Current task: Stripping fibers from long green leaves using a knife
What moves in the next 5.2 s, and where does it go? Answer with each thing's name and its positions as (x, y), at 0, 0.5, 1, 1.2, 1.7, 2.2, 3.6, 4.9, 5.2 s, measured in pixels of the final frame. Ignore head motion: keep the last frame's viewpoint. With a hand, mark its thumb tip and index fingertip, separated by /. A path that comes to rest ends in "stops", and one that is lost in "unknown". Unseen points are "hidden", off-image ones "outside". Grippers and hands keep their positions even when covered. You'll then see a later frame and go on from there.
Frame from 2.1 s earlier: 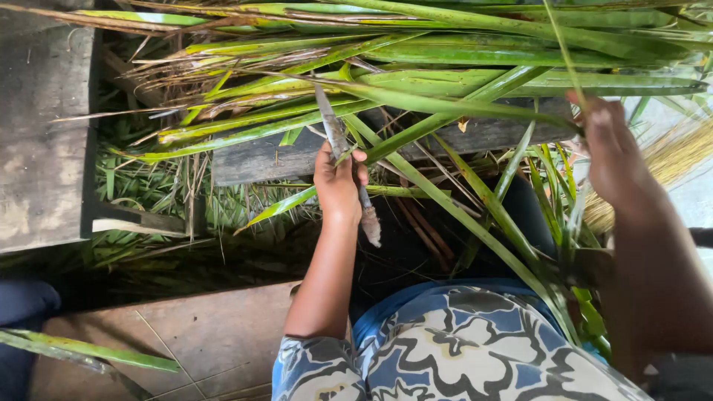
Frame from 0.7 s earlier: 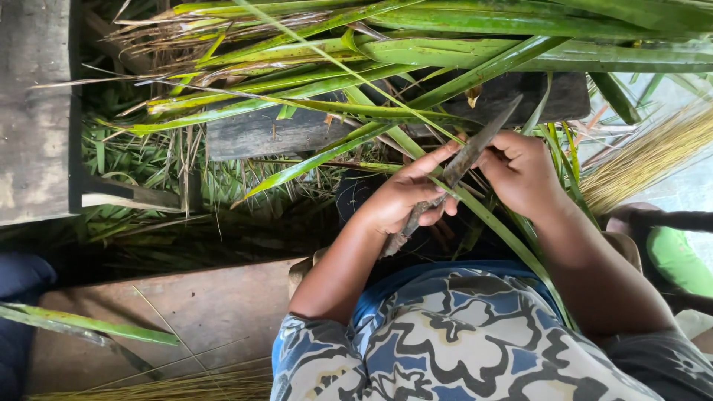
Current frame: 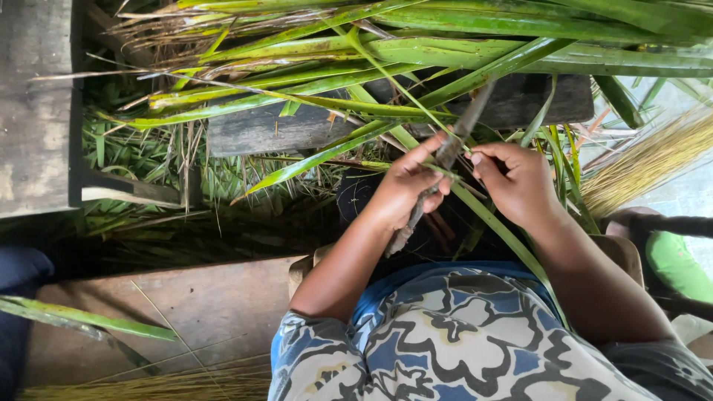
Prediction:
knife with a worn handle: (443, 163) (400, 143) (376, 135) (365, 131) (425, 158) (469, 183) (403, 155) (475, 187) (471, 192)
thin yellow-green leaf midrib: (384, 74) (405, 113) (425, 133) (432, 135) (453, 74) (381, 70) (434, 150) (424, 79) (412, 86)
left hand: (439, 174)/(443, 131) (398, 147)/(399, 108) (376, 139)/(370, 98) (366, 135)/(356, 95) (425, 167)/(424, 120) (456, 200)/(471, 152) (403, 153)/(400, 108) (462, 207)/(478, 166) (462, 207)/(481, 159)
right hand: (476, 156)/(469, 153) (500, 182)/(493, 179) (526, 203)/(523, 193) (537, 203)/(534, 193) (514, 163)/(508, 159) (489, 163)/(483, 176) (528, 217)/(518, 226) (499, 176)/(490, 168) (498, 173)/(490, 173)

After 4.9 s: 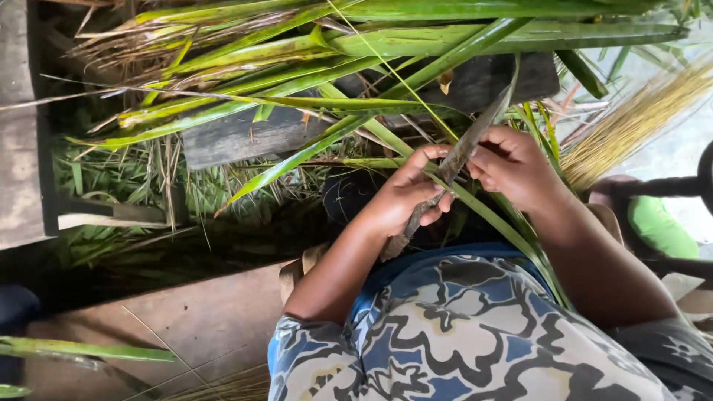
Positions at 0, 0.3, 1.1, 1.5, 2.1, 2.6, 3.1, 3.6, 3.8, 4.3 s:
knife with a worn handle: (451, 169) (448, 175) (402, 147) (340, 129) (449, 177) (405, 153) (450, 193) (449, 182) (430, 168) (385, 146)
thin yellow-green leaf midrib: (390, 69) (379, 77) (393, 101) (417, 123) (388, 83) (330, 98) (300, 87) (364, 57) (398, 96) (358, 91)
left hand: (441, 190)/(452, 149) (441, 191)/(454, 142) (400, 163)/(402, 112) (343, 138)/(319, 86) (436, 195)/(450, 132) (396, 173)/(398, 133) (433, 211)/(457, 168) (441, 196)/(459, 154) (425, 176)/(430, 140) (382, 141)/(378, 105)
right hand: (474, 157)/(464, 150) (472, 154)/(464, 155) (502, 187)/(498, 179) (544, 188)/(539, 187) (481, 153)/(476, 128) (491, 172)/(480, 171) (470, 178)/(467, 195) (461, 167)/(461, 191) (461, 179)/(453, 175) (479, 185)/(470, 188)

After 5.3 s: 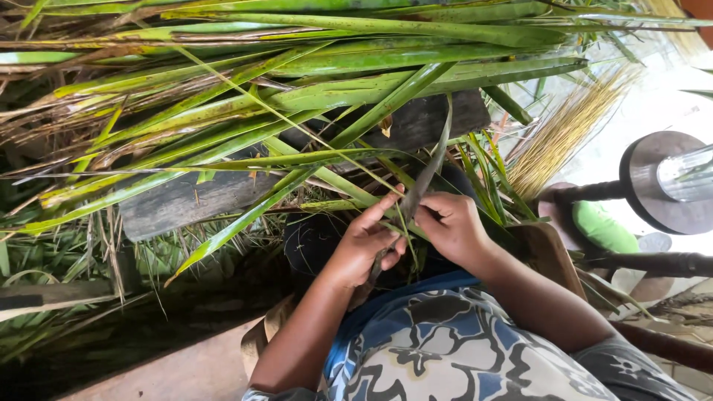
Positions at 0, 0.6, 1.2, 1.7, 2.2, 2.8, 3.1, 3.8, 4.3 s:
knife with a worn handle: (401, 221) (364, 196) (368, 210) (366, 208) (287, 198) (352, 195) (389, 219) (361, 197) (311, 188)
thin yellow-green leaf midrib: (273, 111) (320, 148) (328, 141) (282, 127) (291, 135) (301, 144) (313, 142) (317, 141) (307, 144)
left hand: (396, 234)/(398, 190) (363, 208)/(355, 171) (371, 219)/(364, 171) (364, 216)/(363, 177) (285, 194)/(265, 170) (352, 207)/(347, 162) (383, 235)/(387, 186) (357, 210)/(356, 172) (314, 190)/(303, 155)
right hand: (414, 206)/(411, 215) (417, 219)/(412, 213) (422, 212)/(418, 205) (424, 221)/(416, 211) (514, 186)/(508, 181) (430, 215)/(419, 208) (417, 205)/(408, 209) (414, 213)/(402, 218) (424, 217)/(413, 216)

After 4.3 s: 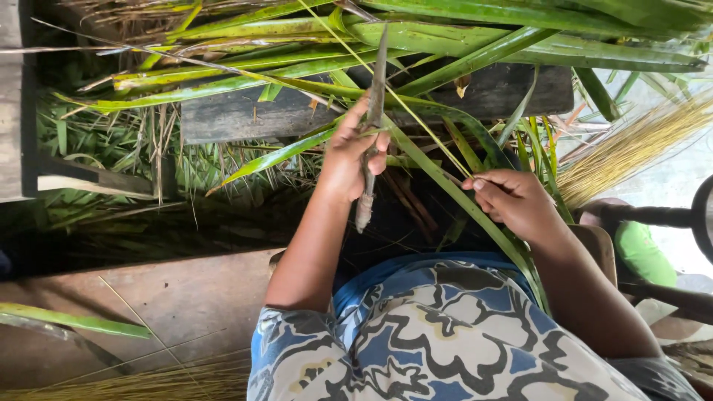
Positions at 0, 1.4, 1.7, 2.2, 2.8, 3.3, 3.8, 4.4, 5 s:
knife with a worn handle: (373, 128) (439, 162) (397, 143) (398, 143) (443, 167) (456, 179) (428, 164) (431, 167) (460, 183)
thin yellow-green leaf midrib: (379, 82) (401, 80) (381, 90) (513, 73) (527, 145) (525, 166) (535, 198) (530, 201) (519, 205)
left hand: (377, 130)/(374, 92) (434, 173)/(444, 135) (396, 147)/(402, 108) (397, 144)/(401, 109) (437, 181)/(450, 137) (447, 191)/(462, 142) (425, 171)/(436, 124) (429, 170)/(435, 125) (448, 199)/(470, 151)
right hand: (479, 186)/(467, 183) (474, 179)/(461, 174) (479, 193)/(469, 188) (504, 153)/(496, 146) (489, 147)/(491, 137) (492, 156)/(493, 147) (483, 162)/(487, 160) (476, 169)/(485, 167) (481, 161)/(487, 170)

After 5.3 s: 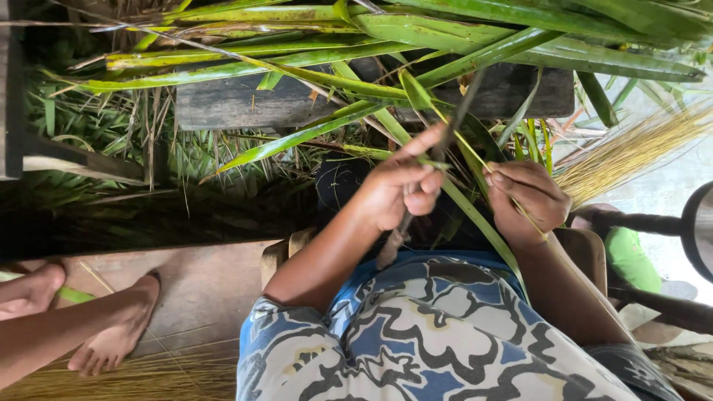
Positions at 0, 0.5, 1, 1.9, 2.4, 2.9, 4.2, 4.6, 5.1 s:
knife with a worn handle: (435, 162) (419, 149) (431, 154) (399, 147) (438, 164) (406, 144) (364, 122) (427, 157) (366, 128)
thin yellow-green leaf midrib: (515, 200) (458, 137) (449, 138) (445, 137) (445, 129) (446, 140) (440, 122) (430, 126) (457, 152)
left hand: (426, 167)/(442, 122) (417, 151)/(423, 111) (426, 165)/(430, 123) (398, 137)/(400, 105) (434, 172)/(440, 131) (407, 143)/(405, 104) (365, 119)/(352, 83) (426, 163)/(433, 124) (369, 124)/(362, 93)
right hand: (486, 170)/(490, 177) (466, 165)/(459, 153) (457, 144)/(454, 139) (459, 164)/(459, 157) (464, 149)/(462, 162) (463, 152)/(454, 160) (464, 149)/(456, 140) (453, 153)/(445, 142) (502, 146)/(483, 140)

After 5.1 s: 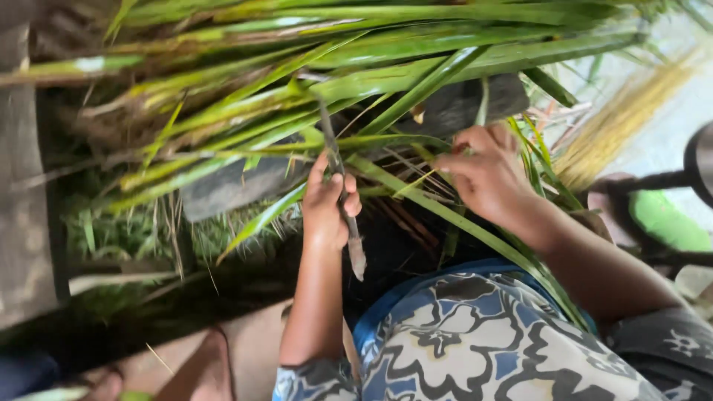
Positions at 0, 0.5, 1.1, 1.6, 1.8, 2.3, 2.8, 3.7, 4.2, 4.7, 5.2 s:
knife with a worn handle: (339, 180) (357, 186) (358, 196) (358, 162) (357, 163) (343, 194) (362, 176) (510, 165) (495, 165) (431, 148) (441, 116)
thin yellow-green leaf midrib: (419, 180) (576, 142) (598, 166) hidden hidden hidden hidden hidden hidden hidden hidden
long broad green leaf: hidden (336, 21) (336, 21) (336, 21) (336, 21) (336, 21) (401, 21) (187, 105) (403, 51) (391, 80) (381, 75)
left hand: (339, 176)/(328, 152) (359, 179)/(349, 159) (357, 190)/(349, 166) (372, 164)/(359, 145) (368, 170)/(348, 149) (344, 188)/(328, 169) (370, 181)/(364, 156) (496, 177)/(499, 184) (479, 177)/(491, 146) (431, 153)/(429, 127) (426, 157)/(423, 134)
right hand: (456, 164)/(438, 164) (580, 143)/(576, 142) (603, 170)/(605, 168) (585, 204)/(585, 199) (571, 161)/(570, 165) outside (590, 4)/(588, 8) (503, 168)/(513, 179) (501, 165)/(516, 174) (474, 159)/(469, 191) (458, 159)/(453, 163)

